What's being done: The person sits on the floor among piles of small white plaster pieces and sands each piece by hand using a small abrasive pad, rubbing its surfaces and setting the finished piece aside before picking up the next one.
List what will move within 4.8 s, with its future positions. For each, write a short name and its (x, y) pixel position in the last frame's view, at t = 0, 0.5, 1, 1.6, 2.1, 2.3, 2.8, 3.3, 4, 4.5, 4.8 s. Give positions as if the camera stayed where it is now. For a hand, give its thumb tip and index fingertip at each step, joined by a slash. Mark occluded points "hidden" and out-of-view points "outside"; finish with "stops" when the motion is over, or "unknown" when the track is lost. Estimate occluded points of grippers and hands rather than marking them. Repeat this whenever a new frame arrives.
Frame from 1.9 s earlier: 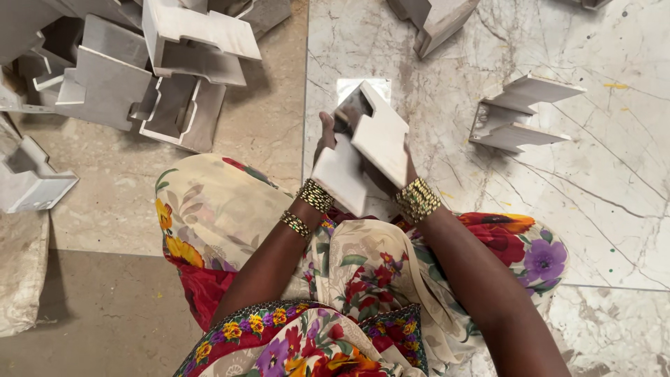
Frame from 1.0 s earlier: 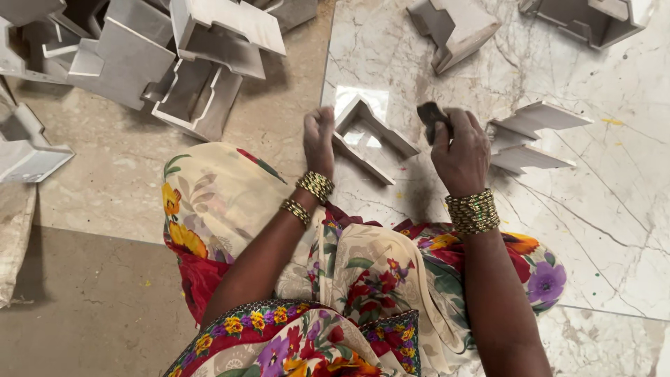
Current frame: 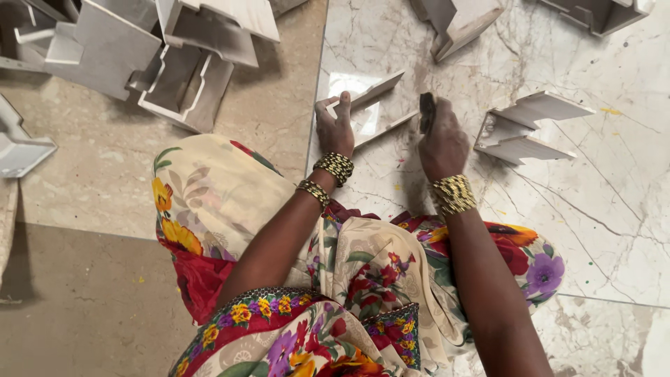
white U-shaped notched piece: (368, 110) (371, 108) (378, 111) (368, 130) (373, 129) (368, 132) (375, 130) (368, 133) (391, 107) (412, 100) (411, 85)
dark abrasive pad: (426, 111) (416, 118) (375, 146) (423, 120) (402, 132) (399, 108) (378, 124) (387, 109) (352, 119) (355, 106) (366, 89)
left hand: (346, 91)/(335, 100) (350, 90)/(340, 98) (352, 92)/(342, 100) (359, 104)/(343, 96) (362, 103)/(345, 100) (365, 101)/(350, 104) (345, 89)/(363, 102) (332, 92)/(360, 106) (350, 102)/(348, 107) (326, 82)/(361, 98) (326, 81)/(347, 98)
right hand: (428, 129)/(432, 110) (419, 129)/(412, 112) (387, 146)/(382, 126) (429, 123)/(433, 121) (405, 129)/(408, 130) (405, 114)/(406, 119) (381, 129)/(386, 133) (389, 115)/(380, 107) (356, 113)/(358, 103) (365, 102)/(363, 92) (372, 93)/(371, 83)

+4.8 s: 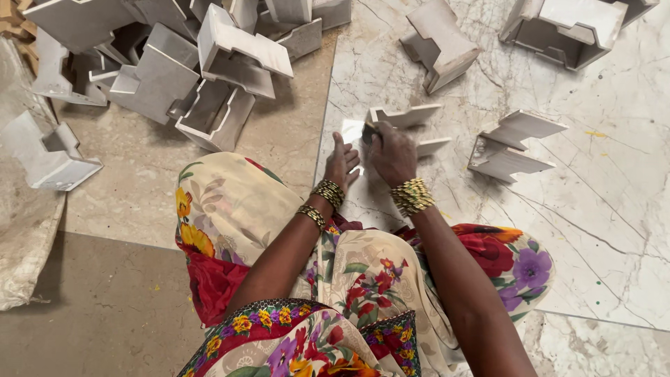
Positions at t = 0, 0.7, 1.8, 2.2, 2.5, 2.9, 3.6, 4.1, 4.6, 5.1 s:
white U-shaped notched piece: (408, 128) (361, 141) (380, 126) (368, 138) (360, 141) (358, 145) (364, 142) (366, 149) (380, 147) (376, 162)
dark abrasive pad: (370, 132) (374, 144) (447, 116) (397, 144) (387, 149) (387, 145) (385, 124) (412, 131) (362, 118) (365, 127)
left hand: (335, 126)/(355, 140) (314, 127)/(357, 122) (365, 165)/(376, 159) (376, 182)/(367, 165) (375, 192)/(362, 168) (371, 194)/(360, 172) (377, 193)/(367, 166) (379, 127)/(357, 106) (365, 152)/(338, 123) (368, 168)/(347, 144)
right hand: (375, 135)/(373, 127) (377, 140)/(384, 133) (450, 115)/(449, 109) (394, 146)/(394, 138) (387, 159)/(386, 158) (386, 153)/(385, 147) (391, 129)/(391, 123) (415, 135)/(414, 125) (357, 147)/(372, 115) (366, 138)/(362, 124)

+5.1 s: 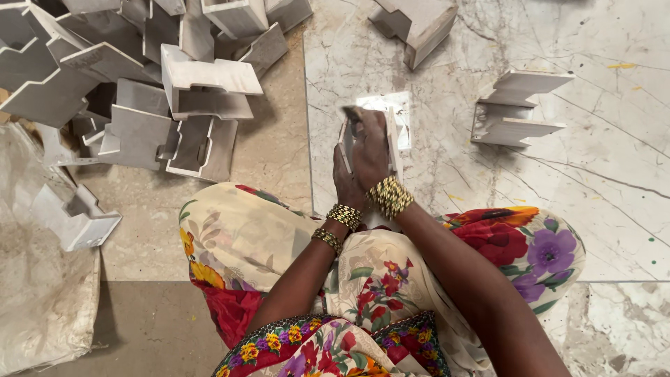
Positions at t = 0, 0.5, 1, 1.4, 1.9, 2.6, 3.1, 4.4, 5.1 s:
white U-shaped notched piece: (375, 149) (372, 144) (374, 145) (383, 123) (371, 143) (380, 135) (380, 129) (363, 118) (381, 115)
dark abrasive pad: (353, 117) (321, 150) (369, 110) (350, 141) (317, 136) (323, 148) (327, 157) (348, 115) (380, 111)
left hand: (367, 157)/(341, 137) (342, 144)/(359, 131) (363, 138)/(339, 135) (344, 145)/(348, 138) (315, 143)/(316, 134) (323, 162)/(316, 142) (329, 164)/(326, 167) (343, 139)/(354, 111) (371, 134)/(373, 109)
right hand: (356, 128)/(349, 114) (337, 147)/(319, 139) (380, 114)/(378, 94) (359, 143)/(356, 118) (377, 166)/(367, 151) (374, 160)/(368, 148) (376, 154)/(378, 143) (396, 104)/(372, 108) (416, 101)/(388, 97)

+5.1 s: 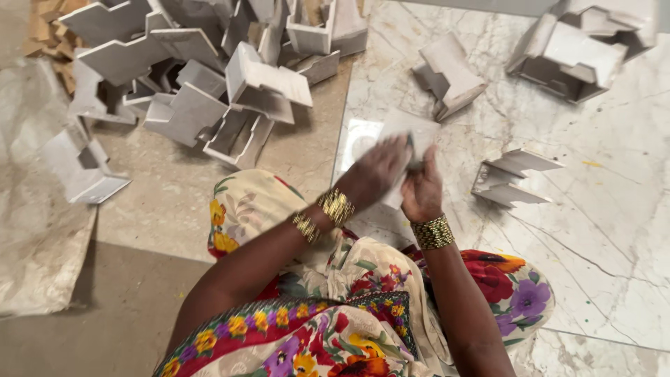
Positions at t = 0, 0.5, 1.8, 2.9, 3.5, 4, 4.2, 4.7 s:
white U-shaped notched piece: (403, 152) (411, 135) (386, 146) (362, 144) (356, 158) (377, 139) (384, 126) (366, 139)
dark abrasive pad: (408, 150) (345, 153) (327, 111) (361, 158) (353, 157) (341, 153) (336, 151) (325, 147)
left hand: (395, 166)/(404, 147) (337, 149)/(345, 145) (323, 123)/(324, 114) (367, 177)/(366, 173) (365, 172)/(366, 169) (358, 171)/(351, 178) (344, 151)/(355, 142) (325, 149)/(330, 146)
right hand: (437, 149)/(413, 139) (463, 129)/(428, 120) (398, 151)/(412, 113) (382, 167)/(386, 127) (374, 175)/(368, 136) (388, 136)/(394, 97) (394, 138)/(407, 104) (374, 141)/(379, 127)

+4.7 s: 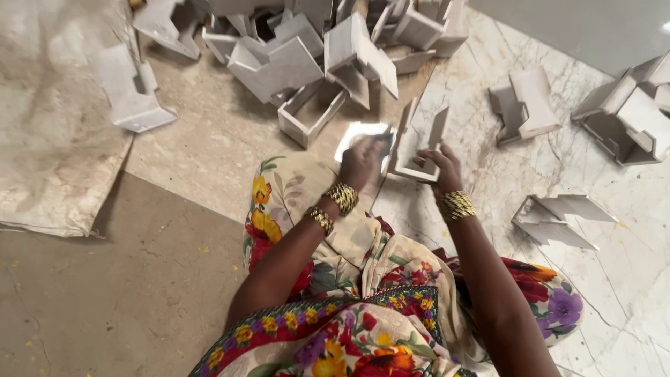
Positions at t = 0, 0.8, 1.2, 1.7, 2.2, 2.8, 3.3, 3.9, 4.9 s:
white U-shaped notched piece: (419, 145) (406, 156) (411, 166) (409, 163) (396, 140) (401, 143) (406, 140) (407, 128) (432, 160)
dark abrasive pad: (381, 142) (431, 123) (438, 136) (437, 139) (458, 183) (434, 162) (430, 166) (465, 184) (483, 149)
left hand: (381, 144)/(385, 142) (397, 156)/(377, 130) (391, 175)/(387, 139) (392, 167)/(388, 135) (393, 138)/(372, 128) (405, 160)/(381, 144) (405, 154)/(385, 145) (437, 160)/(423, 139) (421, 146)/(415, 152)
right hand: (428, 149)/(433, 137) (442, 139)/(431, 127) (441, 149)/(435, 134) (439, 147)/(435, 136) (462, 187)/(467, 168) (439, 179)/(430, 159) (439, 181)/(435, 157) (470, 179)/(468, 174) (484, 145)/(480, 145)

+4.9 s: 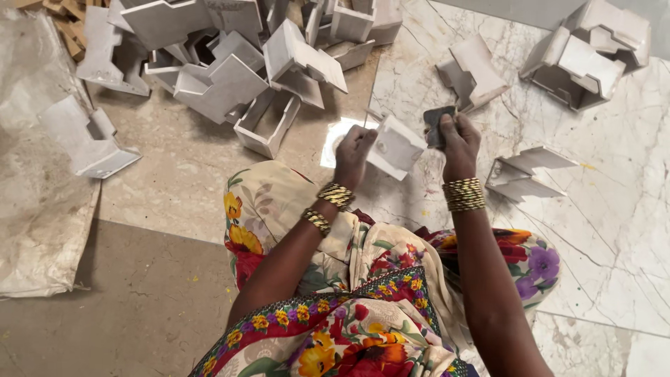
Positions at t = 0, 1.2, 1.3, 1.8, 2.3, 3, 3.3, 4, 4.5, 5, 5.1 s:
white U-shaped notched piece: (394, 146) (378, 126) (378, 126) (385, 171) (384, 158) (385, 149) (395, 145) (367, 123) (372, 123) (377, 141) (379, 138)
dark abrasive pad: (439, 126) (386, 143) (385, 145) (394, 146) (404, 121) (400, 130) (413, 134) (444, 143) (420, 141) (437, 114) (403, 136)
left hand: (379, 134)/(377, 141) (385, 168)/(381, 149) (387, 173)/(378, 148) (391, 163)/(377, 159) (404, 194)/(389, 176) (386, 133)/(378, 135) (380, 119)/(382, 134) (324, 110)/(341, 114) (338, 108)/(350, 123) (345, 114)/(357, 128) (345, 114)/(357, 127)
right hand: (438, 121)/(434, 122) (397, 166)/(387, 143) (396, 166)/(390, 142) (402, 156)/(396, 148) (401, 133)/(402, 113) (405, 135)/(398, 120) (427, 124)/(426, 113) (440, 146)/(441, 138) (420, 143)/(418, 130) (444, 114)/(442, 103) (425, 126)/(418, 119)

